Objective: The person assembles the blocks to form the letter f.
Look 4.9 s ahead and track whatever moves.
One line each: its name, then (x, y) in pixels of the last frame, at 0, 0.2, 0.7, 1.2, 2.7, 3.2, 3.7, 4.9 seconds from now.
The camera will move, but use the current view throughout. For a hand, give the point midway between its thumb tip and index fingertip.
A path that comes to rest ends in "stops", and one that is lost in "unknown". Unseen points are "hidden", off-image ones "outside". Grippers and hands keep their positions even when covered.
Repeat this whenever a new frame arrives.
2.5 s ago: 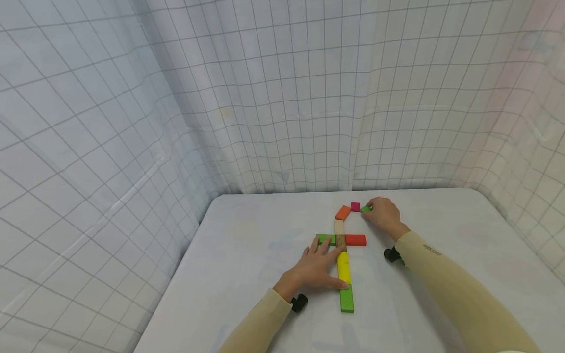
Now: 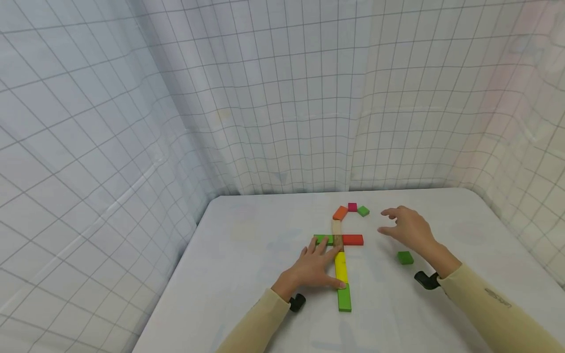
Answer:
green square block: (405, 258) (405, 258) (405, 258) (405, 258) (403, 256) (399, 253) (393, 247) (376, 226)
right hand: (371, 223) (373, 227) (377, 240) (387, 257) (389, 260) (386, 256) (379, 248) (364, 227)

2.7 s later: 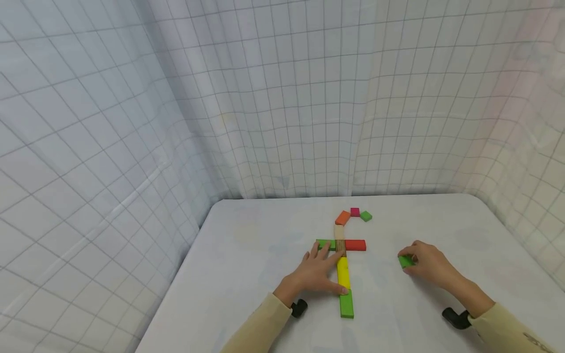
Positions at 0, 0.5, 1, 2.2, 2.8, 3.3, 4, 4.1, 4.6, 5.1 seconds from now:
green square block: (406, 261) (402, 258) (396, 252) (379, 231) (377, 228) (375, 228) (373, 225) stops
right hand: (392, 265) (389, 261) (382, 252) (367, 232) (364, 229) (365, 228) (363, 225) stops

